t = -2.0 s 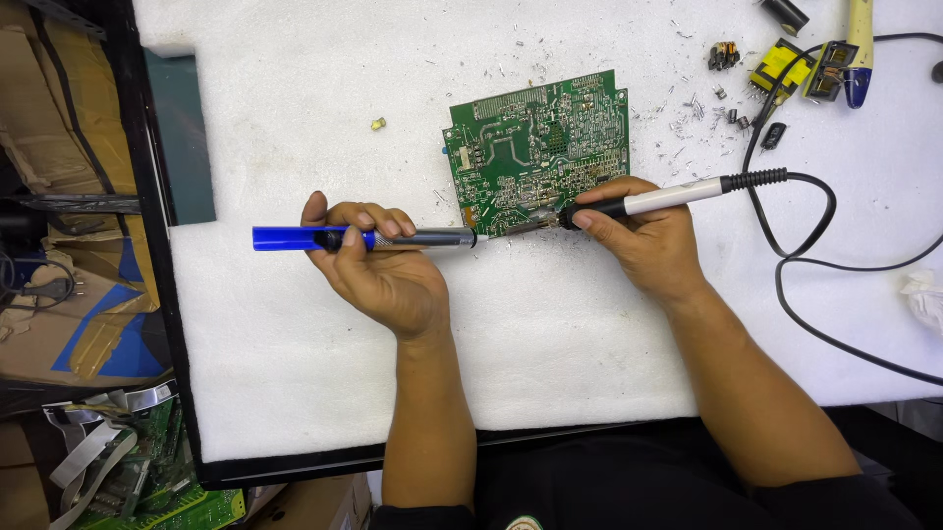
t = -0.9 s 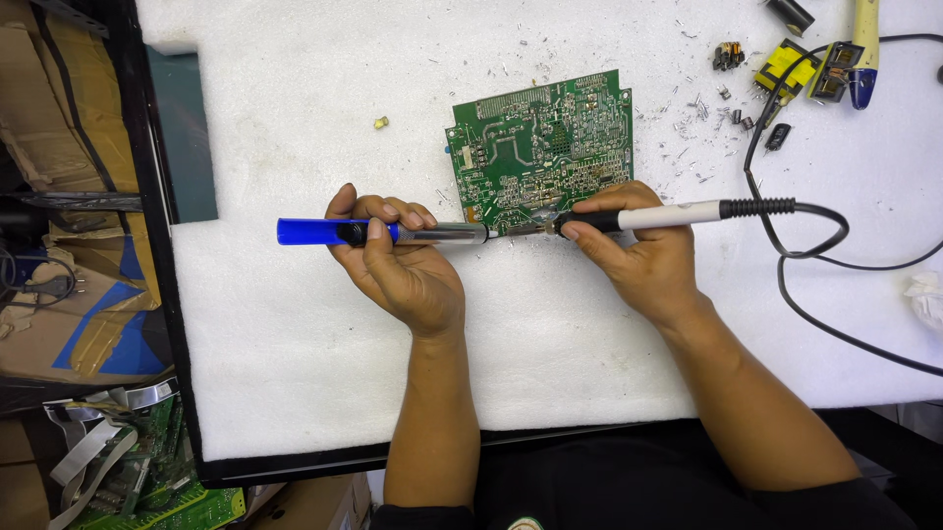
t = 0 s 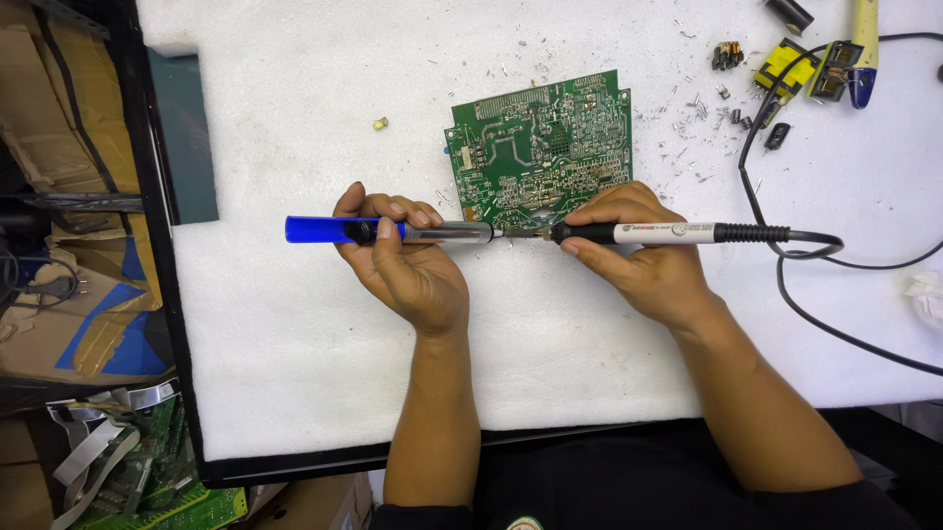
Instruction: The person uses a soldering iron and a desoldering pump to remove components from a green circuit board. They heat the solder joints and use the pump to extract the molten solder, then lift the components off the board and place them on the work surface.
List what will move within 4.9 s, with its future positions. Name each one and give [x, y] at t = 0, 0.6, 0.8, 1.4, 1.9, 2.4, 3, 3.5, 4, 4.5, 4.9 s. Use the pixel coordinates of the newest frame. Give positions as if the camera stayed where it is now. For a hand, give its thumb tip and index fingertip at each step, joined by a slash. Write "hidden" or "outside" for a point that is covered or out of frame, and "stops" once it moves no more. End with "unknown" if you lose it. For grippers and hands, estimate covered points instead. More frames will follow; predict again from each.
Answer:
blue and silver desoldering pump: [393, 231] [390, 233] [368, 252] [348, 262] [345, 88] [459, 127] [430, 89] [328, 181] [363, 197] [362, 206] [389, 217]
white and black soldering iron: [645, 233] [689, 197] [666, 209] [662, 209] [663, 201] [668, 199] [663, 200] [671, 191] [663, 209] [645, 223] [637, 216]
left hand: [388, 222]/[356, 191] [375, 223]/[340, 191] [261, 282]/[343, 254] [285, 249]/[261, 222] [375, 69]/[313, 13] [503, 122]/[485, 85] [470, 72]/[463, 39] [254, 172]/[276, 159] [252, 202]/[337, 165] [289, 184]/[343, 162] [359, 188]/[399, 186]
right hand: [564, 241]/[570, 219] [623, 198]/[628, 182] [597, 214]/[601, 195] [596, 217]/[600, 199] [606, 215]/[605, 199] [608, 216]/[609, 200] [601, 217]/[601, 203] [612, 196]/[609, 186] [613, 200]/[607, 190] [590, 220]/[590, 210] [586, 215]/[585, 210]

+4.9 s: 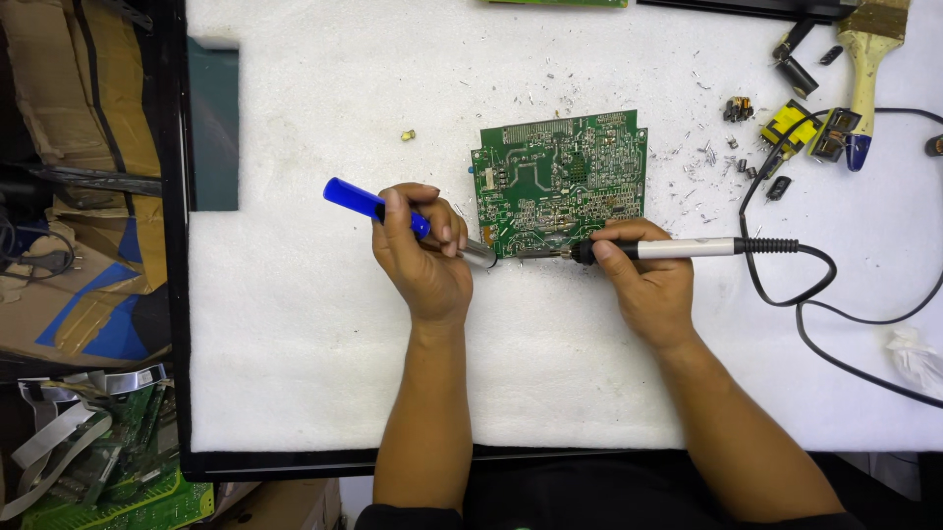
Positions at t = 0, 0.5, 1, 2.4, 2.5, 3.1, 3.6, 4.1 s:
blue and silver desoldering pump: [417, 225] [406, 227] [403, 229] [425, 230] [441, 232] [373, 245] [366, 234] [386, 229]
white and black soldering iron: [648, 249] [645, 248] [643, 236] [660, 237] [670, 229] [650, 245] [638, 251] [636, 251]
left hand: [392, 194]/[430, 196] [374, 199]/[412, 197] [366, 199]/[406, 198] [411, 208]/[437, 203] [452, 212]/[464, 200] [259, 273]/[376, 259] [319, 214]/[304, 166] [342, 216]/[366, 181]
right hand: [599, 243]/[599, 238] [594, 244]/[594, 236] [580, 240]/[588, 232] [603, 240]/[608, 224] [624, 228]/[624, 217] [595, 249]/[602, 235] [581, 253]/[589, 237] [576, 257]/[586, 237]

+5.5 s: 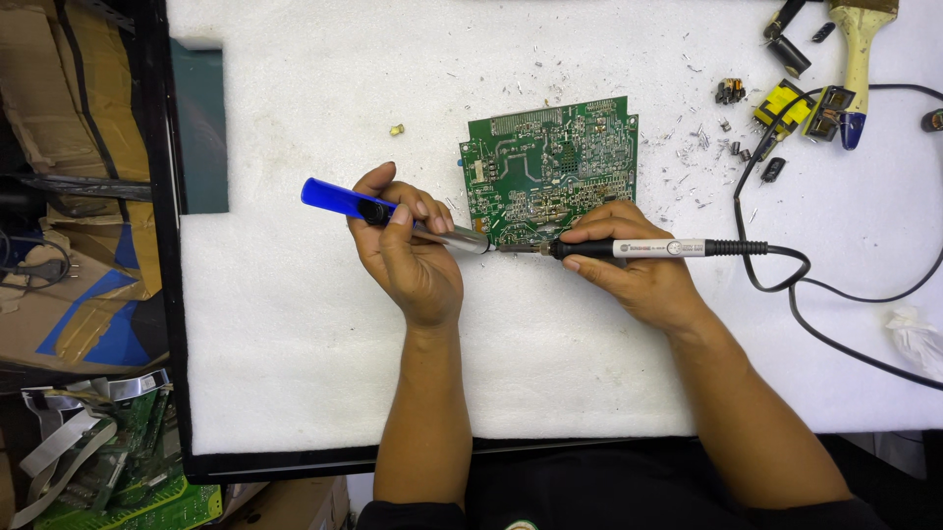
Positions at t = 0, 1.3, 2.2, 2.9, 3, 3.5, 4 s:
blue and silver desoldering pump: [401, 219] [350, 222] [385, 154] [411, 181] [412, 178] [357, 172] [407, 158]
white and black soldering iron: [631, 249] [679, 195] [704, 140] [718, 150] [723, 146] [735, 143] [707, 149]
left hand: [405, 208]/[386, 171] [292, 198]/[282, 168] [336, 127]/[349, 104] [375, 136]/[393, 106] [377, 135]/[394, 105] [310, 154]/[302, 126] [379, 124]/[383, 94]
right hand: [564, 263]/[567, 235] [669, 184]/[636, 181] [704, 126]/[669, 109] [713, 135]/[671, 124] [724, 129]/[679, 118] [736, 125]/[689, 131] [697, 135]/[666, 127]

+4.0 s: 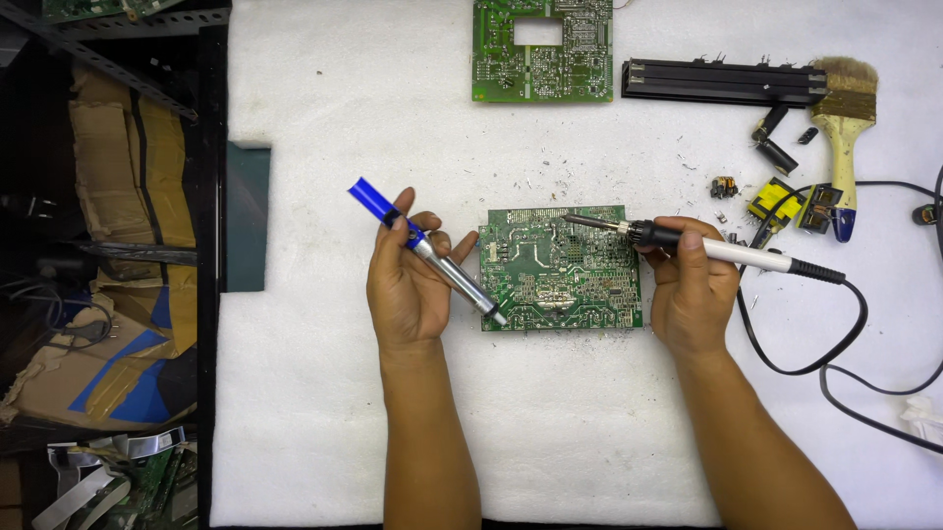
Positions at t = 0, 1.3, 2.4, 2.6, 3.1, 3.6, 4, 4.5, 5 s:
blue and silver desoldering pump: [426, 250] [405, 233] stops
white and black soldering iron: [701, 246] [653, 284] [658, 276] [657, 274] [657, 274] [656, 271] [656, 276] [649, 286] [654, 288]
left hand: [402, 223]/[407, 196] [387, 219]/[371, 192] [378, 220]/[367, 195] [374, 219]/[372, 197] [385, 213]/[382, 193] [385, 214]/[382, 193] [386, 215]/[376, 192] stops
right hand: [691, 233]/[662, 224] [610, 276]/[619, 265] [620, 265]/[624, 259] [621, 265]/[623, 259] [617, 265]/[620, 257] [616, 262]/[621, 255] [611, 266]/[619, 258] [598, 275]/[606, 266] [611, 274]/[614, 269]

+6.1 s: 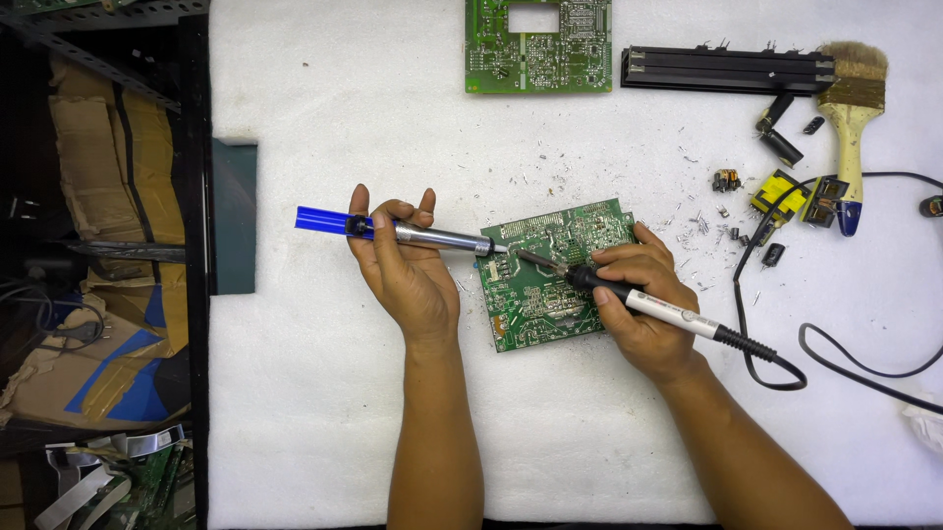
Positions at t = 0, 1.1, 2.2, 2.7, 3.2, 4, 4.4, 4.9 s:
blue and silver desoldering pump: [399, 233] [400, 233] [399, 233] [400, 233] [423, 238] [356, 270] [379, 260] [386, 257]
white and black soldering iron: [644, 303] [645, 300] [642, 301] [655, 291] [662, 287] [648, 299] stops
left hand: [377, 218]/[361, 192] [379, 219]/[362, 193] [380, 218]/[362, 194] [383, 219]/[363, 192] [424, 224]/[396, 186] [300, 250]/[298, 211] [321, 248]/[336, 210] [329, 245]/[345, 210]
right hand: [593, 287]/[601, 278] [597, 283]/[603, 275] [588, 283]/[600, 274] [609, 272]/[615, 264] [620, 267]/[624, 261] [598, 286]/[603, 278] [595, 288]/[600, 280] [588, 288]/[596, 279]

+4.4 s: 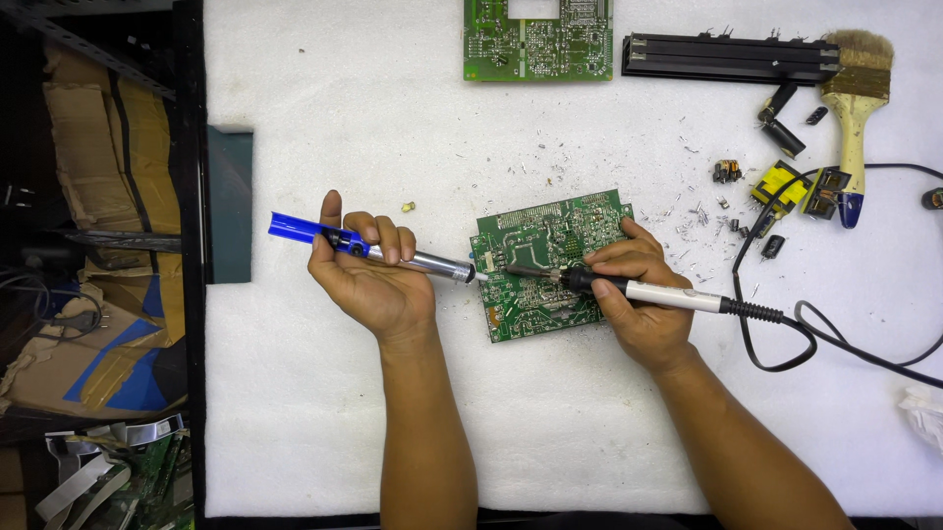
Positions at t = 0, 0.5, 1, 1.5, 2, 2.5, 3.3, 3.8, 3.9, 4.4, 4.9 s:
blue and silver desoldering pump: [376, 250] [383, 247] [383, 248] [385, 247] [386, 247] [391, 246] [343, 269] [339, 269] [343, 267] [361, 263] [366, 261]
white and black soldering iron: [642, 293] [641, 288] [638, 282] [637, 282] [637, 282] [638, 283] [648, 280] [634, 292] [635, 292] [626, 297] [621, 304]
left hand: [318, 237]/[332, 199] [325, 234]/[342, 199] [330, 235]/[346, 200] [331, 236]/[349, 201] [332, 237]/[351, 200] [343, 234]/[356, 199] [260, 287]/[332, 258] [281, 252]/[281, 217] [287, 251]/[291, 216] [310, 250]/[323, 211] [316, 247]/[332, 211]
right hand: [592, 279]/[598, 272] [586, 279]/[594, 271] [583, 276]/[595, 265] [579, 276]/[590, 265] [579, 277]/[591, 267] [578, 279]/[588, 265] [599, 271]/[599, 263] [578, 284]/[582, 274] [579, 284]/[583, 275] [567, 294]/[574, 277] [564, 296]/[570, 284]

